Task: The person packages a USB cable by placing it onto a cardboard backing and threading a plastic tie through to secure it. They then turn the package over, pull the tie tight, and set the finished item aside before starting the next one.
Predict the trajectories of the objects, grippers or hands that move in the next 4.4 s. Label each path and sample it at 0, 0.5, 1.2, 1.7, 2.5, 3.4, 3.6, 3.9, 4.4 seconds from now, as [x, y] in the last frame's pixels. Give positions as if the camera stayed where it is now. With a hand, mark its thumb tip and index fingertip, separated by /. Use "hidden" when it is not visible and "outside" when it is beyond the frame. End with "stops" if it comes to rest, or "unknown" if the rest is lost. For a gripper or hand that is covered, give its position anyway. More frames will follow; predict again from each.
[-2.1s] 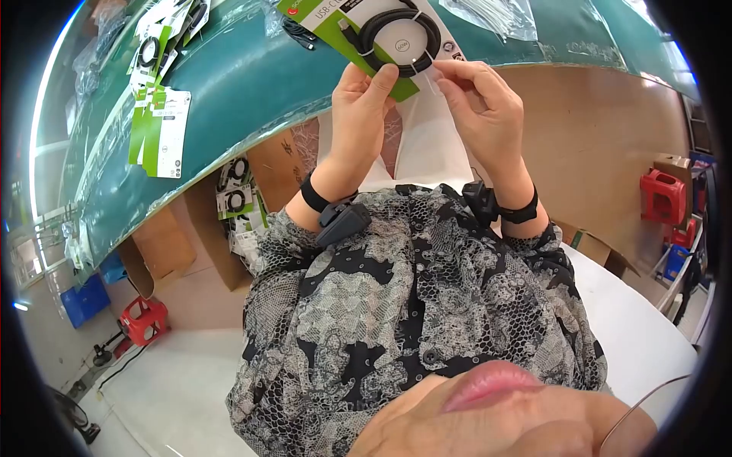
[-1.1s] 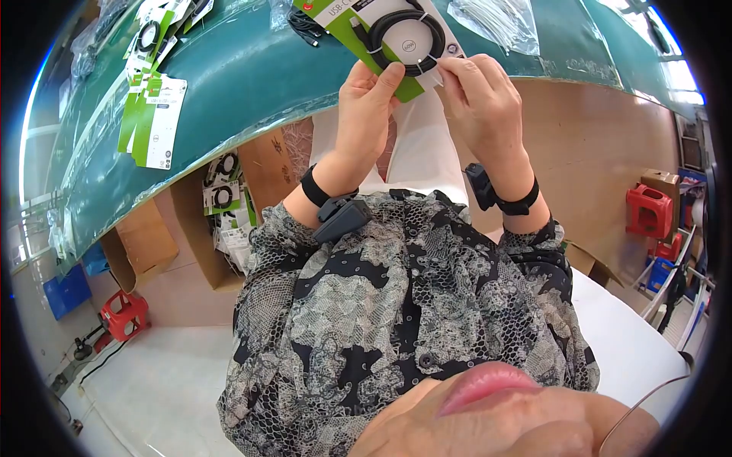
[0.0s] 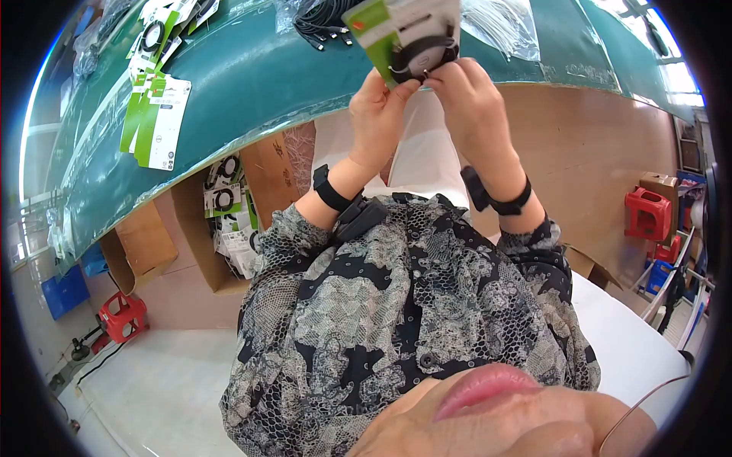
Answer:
green-white card with tied USB cable: [409, 32] [423, 58] [413, 54] [364, 43] [366, 53] [243, 21] [157, 8] outside outside
left hand: [412, 83]/[406, 66] [416, 89]/[426, 75] [414, 89]/[421, 76] [355, 82]/[359, 68] [349, 87]/[352, 70] [216, 30]/[224, 31] [148, 11]/[166, 3] outside [312, 30]/[312, 21]
right hand: [447, 77]/[450, 70] [447, 90]/[451, 59] [443, 100]/[440, 83] [404, 52]/[399, 28] [377, 45]/[367, 8] [425, 43]/[422, 14] [430, 56]/[420, 45] [432, 56]/[420, 48] [432, 56]/[420, 52]

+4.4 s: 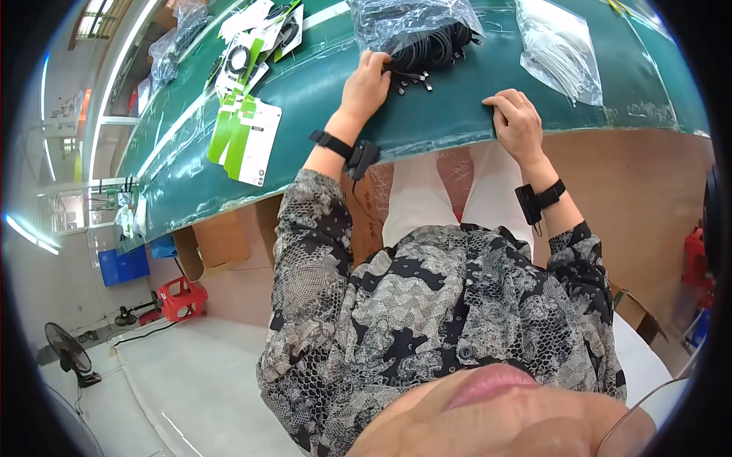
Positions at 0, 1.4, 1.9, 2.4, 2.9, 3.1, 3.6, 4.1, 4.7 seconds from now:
coiled black USB cable: hidden [423, 79] [443, 69] [416, 87] [450, 76] [458, 74] [457, 76] [469, 97] [481, 95]
left hand: [394, 74]/[394, 66] [415, 119]/[423, 105] [264, 160]/[255, 152] [345, 82]/[404, 71] [382, 56]/[427, 76] [394, 52]/[447, 66] [405, 57]/[436, 72] [414, 77]/[441, 89] [395, 75]/[409, 101]
right hand: [503, 107]/[493, 103] [442, 99]/[430, 89] [470, 85]/[461, 78] [467, 101]/[448, 101] [502, 86]/[471, 70] [518, 85]/[489, 66] [514, 88]/[486, 80] [515, 97]/[486, 85] [527, 95]/[492, 85]

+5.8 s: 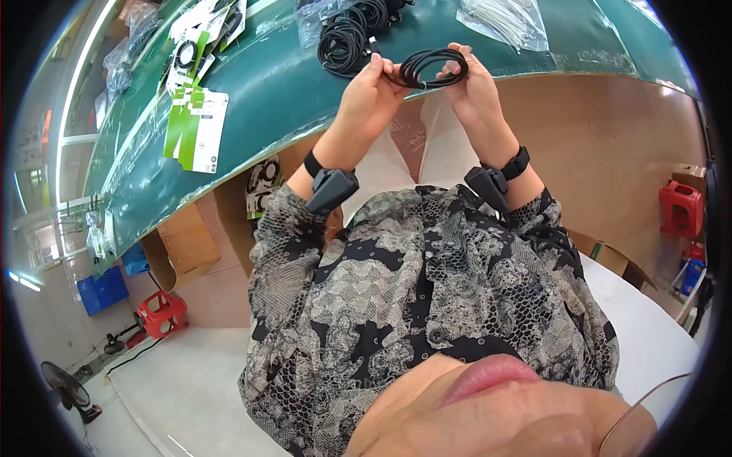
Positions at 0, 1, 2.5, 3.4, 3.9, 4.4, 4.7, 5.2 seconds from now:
coiled black USB cable: [433, 69] [421, 86] [366, 94] [334, 89] [357, 75] [366, 82] [374, 85] [372, 84]
green-white backing card: [204, 130] [204, 130] [204, 130] [252, 91] [344, 77] [357, 84] [365, 86] [382, 87]
left hand: [372, 49]/[386, 67] [382, 57]/[396, 71] [335, 78]/[339, 90] [221, 128]/[217, 130] [357, 103]/[352, 92] [355, 93]/[350, 86] [362, 105]/[360, 90] [381, 107]/[377, 89]
right hand: [462, 48]/[451, 46] [453, 61]/[431, 64] [390, 78]/[383, 81] [360, 80]/[346, 85] [388, 75]/[374, 77] [413, 93]/[401, 74] [412, 98]/[397, 90] [404, 108]/[392, 99]

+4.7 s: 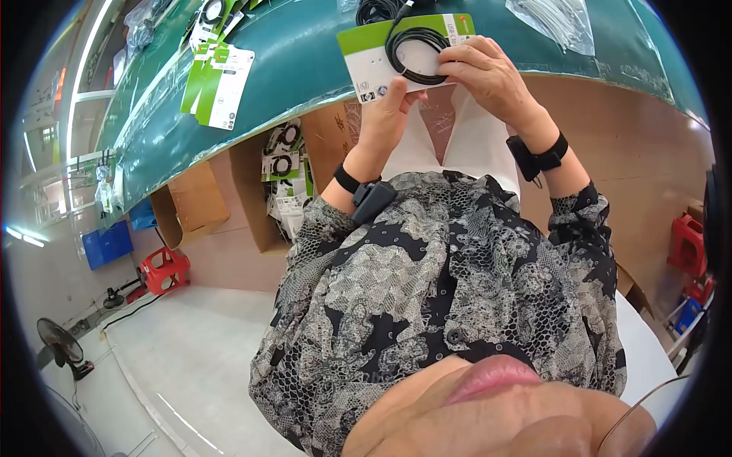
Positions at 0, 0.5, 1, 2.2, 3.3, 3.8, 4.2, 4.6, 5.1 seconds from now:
coiled black USB cable: [417, 56] [415, 55] [414, 56] [421, 42] [424, 13] [421, 15] [432, 21] [435, 22] [438, 23]
green-white backing card: [405, 57] [422, 61] [424, 64] [435, 52] [469, 20] [465, 19] [473, 23] [472, 31] [472, 35]
left hand: [402, 75]/[401, 59] [422, 80]/[419, 61] [424, 77]/[421, 58] [429, 64]/[421, 46] [424, 28]/[435, 24] [421, 31]/[431, 28] [433, 35]/[443, 32] [443, 40]/[452, 34] [447, 43]/[449, 31]
right hand: [456, 77]/[442, 66] [446, 86]/[435, 74] [447, 86]/[436, 70] [550, 27]/[558, 27] [489, 66]/[490, 61] [486, 70]/[483, 62] [484, 65]/[483, 59] [486, 60]/[486, 49] [490, 72]/[489, 60]

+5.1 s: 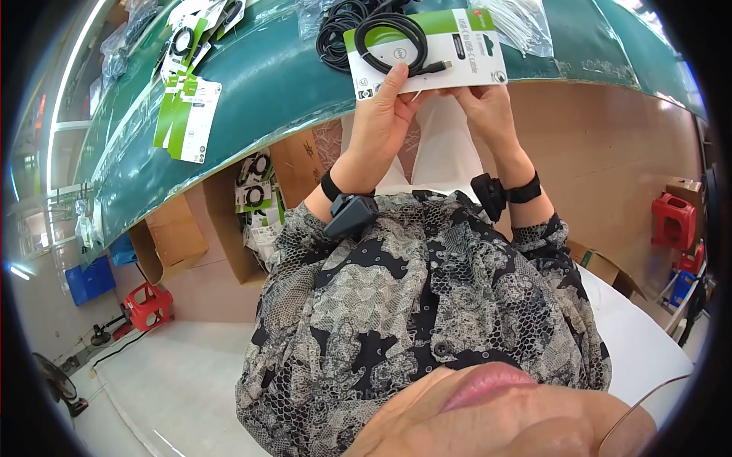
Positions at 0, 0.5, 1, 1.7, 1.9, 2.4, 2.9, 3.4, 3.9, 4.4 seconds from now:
coiled black USB cable: [391, 45] [398, 49] [425, 49] [521, 144] [525, 161] [507, 136] [517, 177] [517, 170] [518, 184] [506, 157]
green-white backing card: [427, 53] [417, 56] [423, 55] [477, 127] [480, 132] [475, 105] [483, 128] [482, 131] [485, 138] [473, 119]
white plastic zip tie: hidden hidden hidden hidden hidden [436, 61] [439, 76] hidden hidden hidden
left hand: [401, 64]/[403, 51] [408, 74]/[404, 55] [419, 76]/[411, 56] [445, 135]/[454, 110] [443, 134]/[457, 114] [444, 113]/[445, 88] [439, 127]/[447, 109] [446, 129]/[455, 113] [447, 142]/[453, 118] [441, 131]/[445, 105]
right hand: [446, 87]/[445, 76] [440, 87]/[433, 84] [451, 93]/[447, 87] [443, 137]/[446, 113] [442, 139]/[445, 112] [450, 113]/[431, 96] [418, 166]/[401, 149] [411, 177]/[398, 161] [413, 171]/[401, 146] [424, 170]/[412, 149]

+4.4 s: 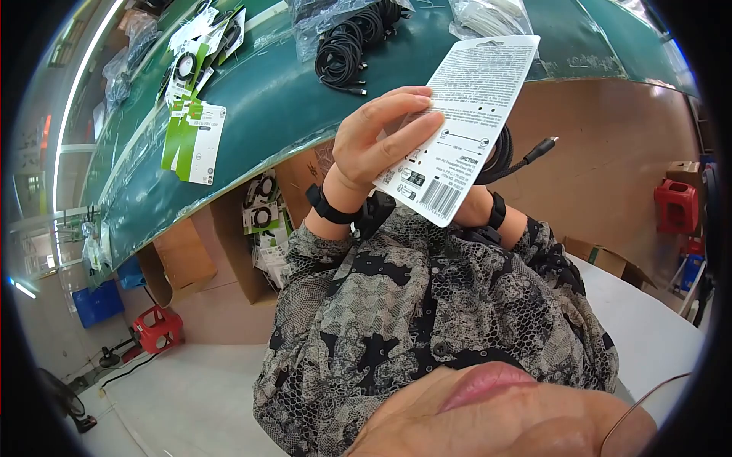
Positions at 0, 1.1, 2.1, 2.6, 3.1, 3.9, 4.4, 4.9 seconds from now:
coiled black USB cable: [498, 157] [423, 64] [425, 67] [423, 64] [419, 63] [422, 64] stops
green-white backing card: [463, 123] [415, 68] [416, 69] [417, 67] [413, 64] stops
left hand: [436, 138]/[436, 113] [417, 91]/[404, 75] [417, 95]/[399, 76] [416, 92]/[399, 72] [413, 89]/[396, 70] [415, 88]/[402, 79] stops
right hand: [423, 177]/[411, 158] [457, 92]/[453, 81] [458, 97]/[451, 85] [456, 94]/[451, 81] [454, 92]/[448, 79] [454, 100]/[450, 89] [447, 98]/[446, 88] [447, 96]/[448, 90]

